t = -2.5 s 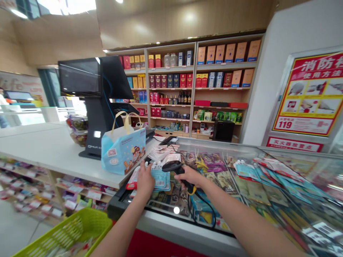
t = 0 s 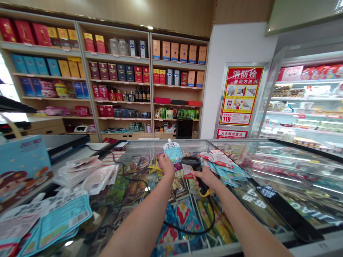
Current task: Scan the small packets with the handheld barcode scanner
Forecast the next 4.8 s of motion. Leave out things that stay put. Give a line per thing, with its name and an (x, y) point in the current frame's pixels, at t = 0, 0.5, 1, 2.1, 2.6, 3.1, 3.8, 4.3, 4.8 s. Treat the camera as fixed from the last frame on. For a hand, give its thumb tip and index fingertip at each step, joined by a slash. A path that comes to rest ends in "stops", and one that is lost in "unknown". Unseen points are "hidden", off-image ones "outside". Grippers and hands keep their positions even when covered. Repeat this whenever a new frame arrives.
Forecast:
black and yellow barcode scanner: (196, 168) (189, 169) (140, 183) (144, 176) (201, 163) (200, 162) (196, 167) (196, 167) (161, 174)
blue spouted pouch: (173, 153) (169, 156) hidden (17, 223) stops
red and white spouted pouch: hidden hidden hidden hidden (189, 170) (186, 162) (173, 156) (173, 157) (129, 166)
right hand: (189, 172)/(193, 173) (183, 175)/(187, 176) (131, 193)/(140, 191) (136, 185)/(143, 183) (193, 164)/(197, 168) (192, 165)/(197, 167) (189, 172)/(195, 175) (189, 172)/(194, 175) (152, 184)/(160, 183)

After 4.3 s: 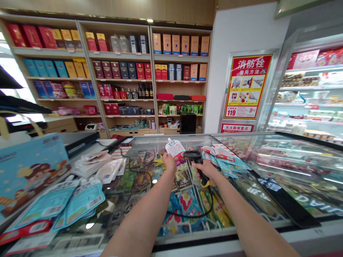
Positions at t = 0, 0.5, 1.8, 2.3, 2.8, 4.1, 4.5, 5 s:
black and yellow barcode scanner: (197, 159) (164, 165) (170, 165) (215, 153) (213, 154) (195, 166) (194, 165) (174, 167)
red and white spouted pouch: (176, 151) (134, 159) (74, 195) stops
red and white spouted pouch: hidden hidden hidden (203, 151) (194, 149) (174, 150) (174, 150) (145, 156)
left hand: (170, 153)/(170, 153) (126, 162)/(128, 161) (129, 189)/(131, 188) (201, 146)/(200, 151) (191, 147)/(191, 146) (171, 156)/(169, 150) (171, 155)/(169, 150) (138, 162)/(138, 155)
right hand: (190, 164)/(195, 167) (156, 174)/(163, 174) (163, 172)/(170, 171) (208, 155)/(211, 158) (205, 156)/(208, 158) (188, 171)/(194, 175) (189, 171)/(194, 174) (167, 174)/(173, 176)

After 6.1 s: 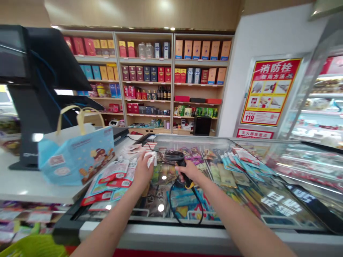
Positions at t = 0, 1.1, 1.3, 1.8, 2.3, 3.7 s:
black and yellow barcode scanner: (180, 161) (235, 153) (230, 155) (223, 161) (220, 162) (150, 167)
red and white spouted pouch: hidden (222, 153) (207, 149) (202, 147) (200, 149) (125, 167)
left hand: (152, 162)/(153, 157) (214, 154)/(213, 154) (201, 152)/(200, 150) (195, 152)/(195, 149) (193, 153)/(192, 149) (118, 163)/(121, 157)
right hand: (174, 168)/(178, 167) (227, 154)/(229, 156) (223, 157)/(225, 159) (217, 165)/(223, 168) (213, 166)/(218, 169) (142, 176)/(148, 174)

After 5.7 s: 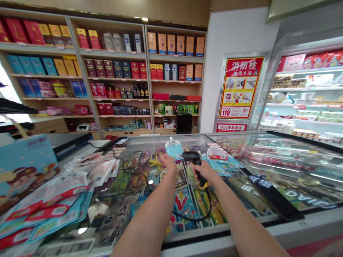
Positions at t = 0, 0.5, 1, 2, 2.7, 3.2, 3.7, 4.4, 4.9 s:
black and yellow barcode scanner: (195, 160) (194, 162) (174, 163) (90, 188) (187, 162) (205, 161) (202, 163) (199, 166) (197, 166)
blue spouted pouch: hidden hidden (153, 152) (65, 189) (54, 192) stops
blue spouted pouch: hidden hidden hidden hidden hidden (198, 163) (181, 152) (177, 152) (175, 152)
right hand: (188, 165)/(193, 167) (188, 167)/(193, 171) (166, 169)/(172, 172) (68, 203)/(87, 199) (179, 167)/(184, 170) (197, 163)/(201, 165) (195, 166)/(199, 168) (192, 172)/(198, 174) (190, 170)/(196, 174)

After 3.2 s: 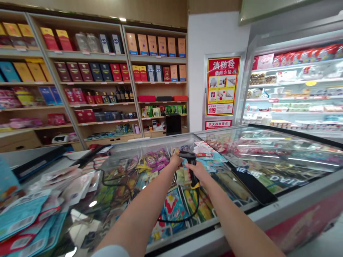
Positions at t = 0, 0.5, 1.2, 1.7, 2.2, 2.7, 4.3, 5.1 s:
black and yellow barcode scanner: (191, 161) (188, 163) (185, 167) (183, 167) (137, 173) (59, 206) (194, 155) (192, 157)
blue spouted pouch: (185, 163) (167, 155) (164, 155) (163, 155) (107, 170) (37, 206) hidden (23, 209)
left hand: (185, 159)/(182, 160) (160, 158)/(160, 158) (157, 158)/(158, 158) (155, 158)/(156, 158) (96, 172)/(98, 171) (6, 218)/(19, 208) unknown
right hand: (183, 164)/(188, 166) (181, 167)/(186, 169) (178, 174)/(184, 175) (177, 172)/(182, 175) (127, 183)/(135, 183) (37, 228)/(56, 221) (186, 161)/(188, 159) (186, 162)/(189, 164)

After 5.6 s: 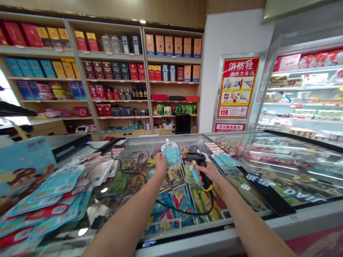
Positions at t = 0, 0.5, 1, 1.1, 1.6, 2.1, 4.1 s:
black and yellow barcode scanner: (199, 162) (198, 165) (197, 166) (196, 165) (169, 168) (112, 182) (198, 157)
blue spouted pouch: (171, 153) (174, 154) (173, 154) (173, 154) (144, 158) (71, 190) (79, 183)
left hand: (164, 154)/(165, 155) (167, 154)/(167, 154) (167, 155)/(167, 154) (167, 155)/(167, 154) (140, 158)/(141, 157) (71, 184)/(74, 182) unknown
right hand: (193, 166)/(197, 168) (191, 171)/(197, 173) (191, 173)/(197, 174) (191, 172)/(196, 173) (162, 176)/(169, 177) (102, 195)/(113, 189) (191, 159)/(196, 165)

